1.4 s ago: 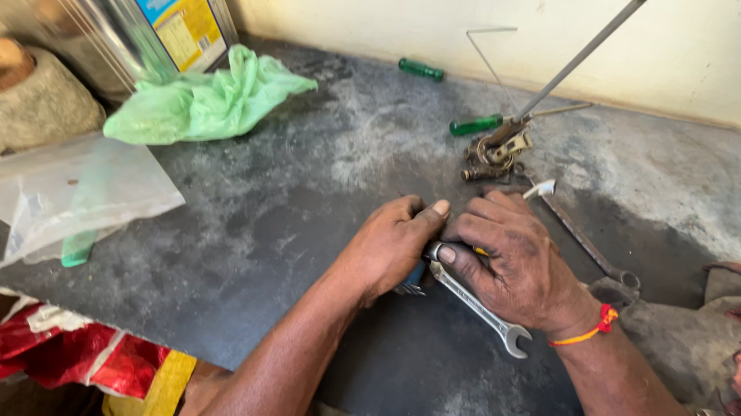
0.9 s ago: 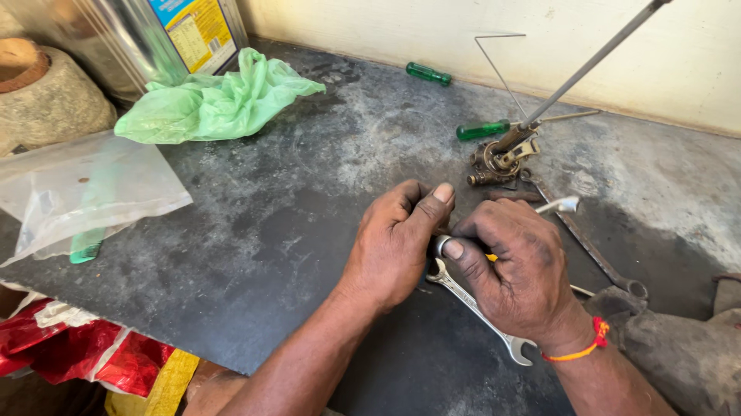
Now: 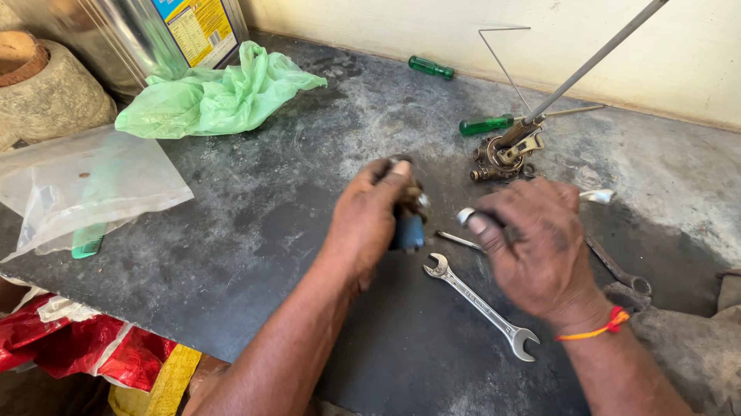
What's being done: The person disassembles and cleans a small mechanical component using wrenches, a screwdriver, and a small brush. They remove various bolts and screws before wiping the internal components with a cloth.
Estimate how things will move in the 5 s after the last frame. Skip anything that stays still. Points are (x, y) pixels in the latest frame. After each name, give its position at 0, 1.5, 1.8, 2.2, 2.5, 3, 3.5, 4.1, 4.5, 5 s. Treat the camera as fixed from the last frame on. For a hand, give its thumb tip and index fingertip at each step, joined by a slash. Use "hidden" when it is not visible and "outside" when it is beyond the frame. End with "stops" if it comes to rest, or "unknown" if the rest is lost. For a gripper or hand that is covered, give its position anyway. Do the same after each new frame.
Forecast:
metal solenoid valve with blue coil: (410, 215) (457, 228) (467, 230) (493, 236) (492, 241) (476, 224) (410, 156) (368, 140) (334, 130) (370, 147)
silver ring spanner: (537, 207) (592, 202) stops
thin yellow-handled screwdriver: (475, 246) (475, 246) (475, 246) (475, 246) (475, 246) (475, 246) (475, 246) (475, 246) (477, 246) (497, 219)
left hand: (401, 166)/(409, 170) (436, 239)/(444, 186) (438, 226)/(441, 203) (478, 242)/(465, 224) (495, 259)/(476, 228) (500, 265)/(492, 228) (427, 182)/(390, 154) (336, 126)/(369, 128) (316, 118)/(328, 107) (364, 153)/(370, 127)
right hand: (469, 223)/(478, 213) (463, 239)/(460, 230) (467, 226)/(470, 227) (516, 190)/(510, 226) (510, 200)/(507, 204) (538, 209)/(521, 181) (511, 198)/(519, 181) (503, 203)/(506, 191) (480, 247)/(497, 216) (491, 223)/(498, 200)

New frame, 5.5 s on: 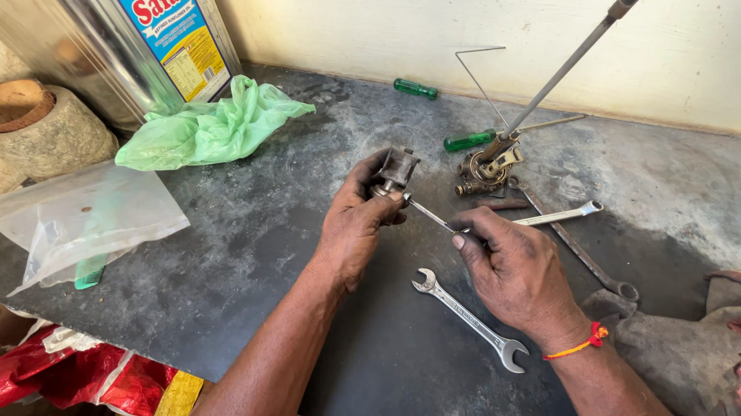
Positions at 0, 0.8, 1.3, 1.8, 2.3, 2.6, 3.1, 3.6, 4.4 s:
metal solenoid valve with blue coil: (393, 179) (402, 196) (392, 187) (374, 184) (390, 201) (378, 195) (366, 188) (355, 181) (352, 188)
silver ring spanner: (533, 221) (533, 221) (533, 221) (533, 220) (516, 228) (521, 231) (528, 240) (492, 255) (492, 255)
silver open-end wrench: (469, 319) (469, 319) (469, 319) (469, 319) (469, 319) (469, 319) (469, 319) (469, 319) (498, 325)
thin yellow-handled screwdriver: (469, 240) (461, 258) (445, 246) (439, 250) (451, 264) (441, 255) (435, 249) (417, 242) (406, 240)
left hand: (398, 198)/(392, 154) (420, 229)/(407, 169) (416, 210)/(402, 153) (397, 207)/(384, 148) (416, 235)/(405, 161) (402, 220)/(395, 155) (396, 222)/(380, 143) (384, 215)/(370, 133) (375, 214)/(363, 155)
right hand: (457, 239)/(459, 221) (448, 252)/(454, 242) (439, 247)/(443, 231) (502, 240)/(495, 215) (479, 222)/(470, 191) (483, 225)/(477, 195) (486, 241)/(479, 216) (484, 293)/(495, 262) (516, 337)/(539, 304)

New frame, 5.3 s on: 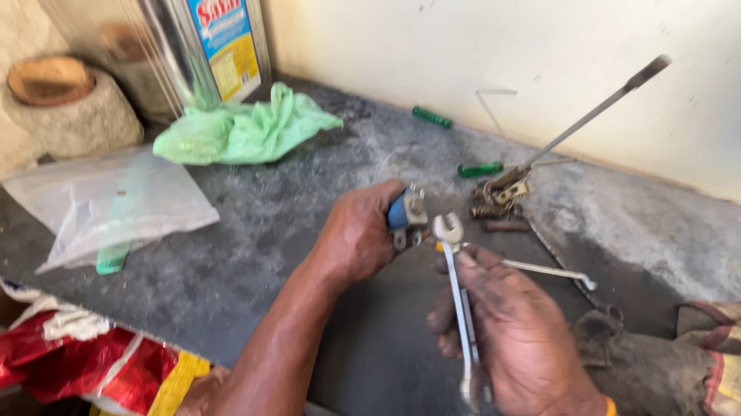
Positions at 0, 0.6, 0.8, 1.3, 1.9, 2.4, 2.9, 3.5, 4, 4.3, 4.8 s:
metal solenoid valve with blue coil: (405, 215) (405, 215) (405, 217) (406, 219) (407, 217) (402, 213) (443, 244) (425, 230) (421, 227) (425, 224) (428, 224)
silver open-end wrench: (461, 310) (431, 293) (432, 290) (430, 286) (443, 278) (466, 224) (447, 169) (501, 290) (514, 300) stops
thin yellow-handled screwdriver: (439, 246) (448, 249) (451, 250) (458, 252) (456, 255) (454, 256) (488, 300) (473, 305) (469, 313) (468, 289) (494, 279)
left hand: (419, 229)/(409, 212) (417, 234)/(412, 215) (416, 234)/(409, 216) (415, 235)/(413, 218) (415, 234)/(415, 216) (424, 235)/(415, 210) (447, 270)/(449, 244) (442, 269)/(430, 239) (440, 268)/(427, 240) (456, 250)/(436, 230) (416, 205)/(430, 203)
right hand: (472, 266)/(449, 263) (436, 248)/(420, 255) (437, 243)/(415, 246) (434, 242)/(415, 263) (444, 257)/(420, 271) (460, 214)/(458, 226) (423, 90)/(420, 108) (513, 273)/(511, 261) (511, 266)/(515, 257) (455, 286)/(456, 269) (474, 272)/(475, 254)

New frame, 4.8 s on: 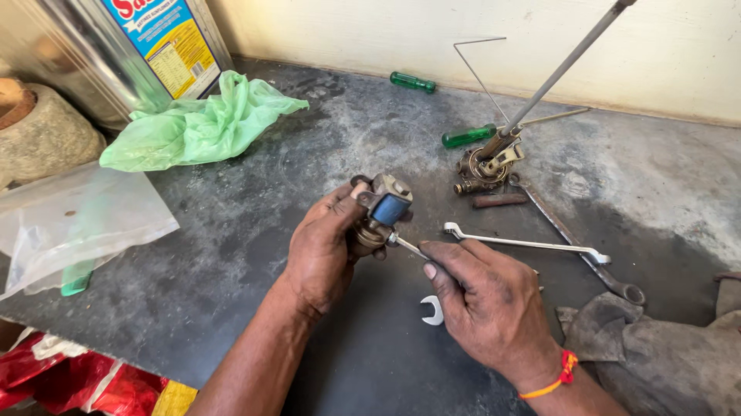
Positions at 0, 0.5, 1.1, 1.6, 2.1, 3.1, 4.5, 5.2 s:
metal solenoid valve with blue coil: (380, 215) (393, 229) (408, 228) (441, 236) (435, 211) (370, 196) (399, 186) (405, 196)
silver open-end wrench: (480, 297) (480, 297) (480, 297) (480, 297) (480, 297) (467, 236) (399, 281) (151, 84)
thin yellow-handled screwdriver: (452, 274) (444, 274) (460, 286) (507, 335) (494, 331) (427, 305) (445, 282) (448, 302)
left hand: (360, 195)/(382, 189) (362, 199)/(388, 204) (397, 198)/(413, 215) (450, 207)/(454, 219) (453, 217)/(451, 208) (401, 230)/(385, 198) (414, 217)/(395, 184) (414, 219)/(404, 174)
right hand: (428, 268)/(429, 246) (431, 251)/(441, 215) (427, 263)/(435, 259) (473, 223)/(466, 211) (511, 184)/(498, 194) (458, 245)/(455, 227) (433, 353)/(439, 279) (227, 40)/(299, 72)

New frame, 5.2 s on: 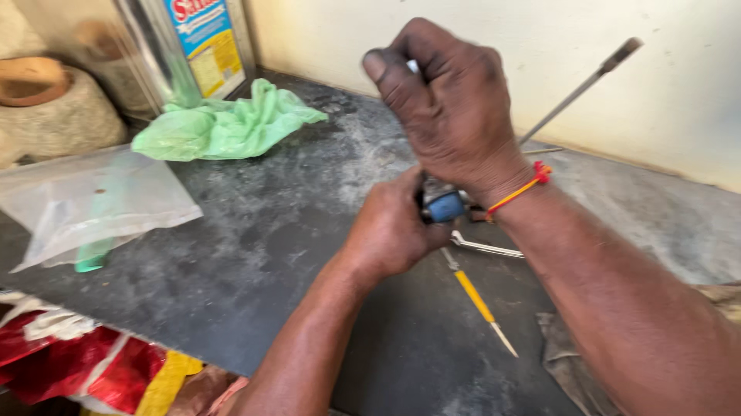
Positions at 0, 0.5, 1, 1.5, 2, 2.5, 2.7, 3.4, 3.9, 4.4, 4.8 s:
metal solenoid valve with blue coil: (441, 203) (419, 203) (430, 215) (433, 217) (438, 221) (447, 228) (446, 224) (442, 221) (444, 225) stops
silver open-end wrench: (417, 81) (570, 162) (501, 212) (500, 217) (509, 222) (512, 249) (505, 260) (502, 236) (498, 216) (504, 225) (499, 227)
thin yellow-handled screwdriver: (474, 296) (462, 290) (477, 302) (469, 313) (470, 321) (475, 321) (472, 312) (479, 318) (479, 324) (474, 340) (475, 343)
left hand: (449, 223)/(441, 185) (435, 226)/(418, 199) (449, 243)/(436, 208) (451, 237)/(435, 208) (450, 244)/(443, 193) (456, 248)/(450, 196) (456, 250)/(448, 196) (453, 243)/(444, 198) (453, 248)/(447, 203) (454, 255)/(449, 205) (457, 254)/(451, 209)
right hand: (365, 55)/(402, 88) (612, 121)/(632, 114) (526, 206)/(525, 191) (509, 209)/(506, 203) (463, 325)/(496, 203) (456, 309)/(505, 226) (454, 310)/(497, 246) (503, 235)/(494, 243) (483, 217)/(484, 209) (447, 324)/(505, 197) (448, 294)/(493, 210)

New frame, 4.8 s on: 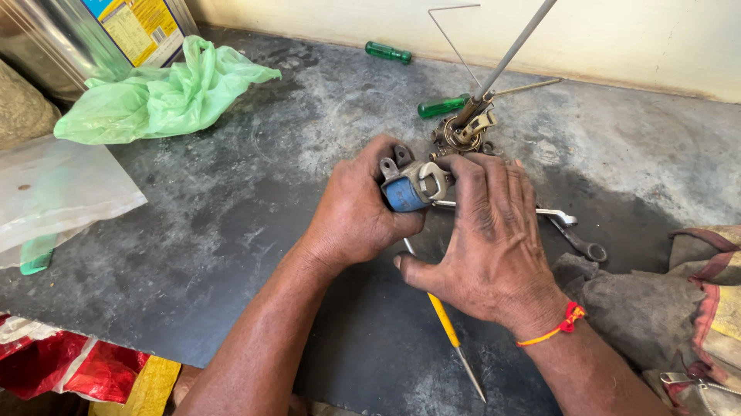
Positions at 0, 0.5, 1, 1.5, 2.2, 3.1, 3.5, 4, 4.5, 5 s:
silver open-end wrench: (448, 179) (452, 183) (451, 186) (454, 187) (444, 196) (439, 197) (436, 201) (434, 202) (439, 198) (440, 199)
thin yellow-handled screwdriver: (442, 315) (445, 318) (438, 317) (406, 307) (388, 310) (386, 312) (385, 313) (384, 313) (391, 312) (395, 310)
left hand: (417, 215)/(408, 161) (421, 220)/(413, 162) (422, 222)/(412, 162) (396, 212)/(396, 142) (427, 196)/(400, 164) stops
right hand: (411, 262)/(450, 157) (412, 246)/(449, 165) (420, 240)/(438, 169) (449, 199)/(448, 172) (432, 205)/(438, 189) (433, 205)/(448, 200) (429, 208)/(451, 196) (428, 209)/(451, 197) (431, 207)/(451, 198) (431, 204)/(443, 200)

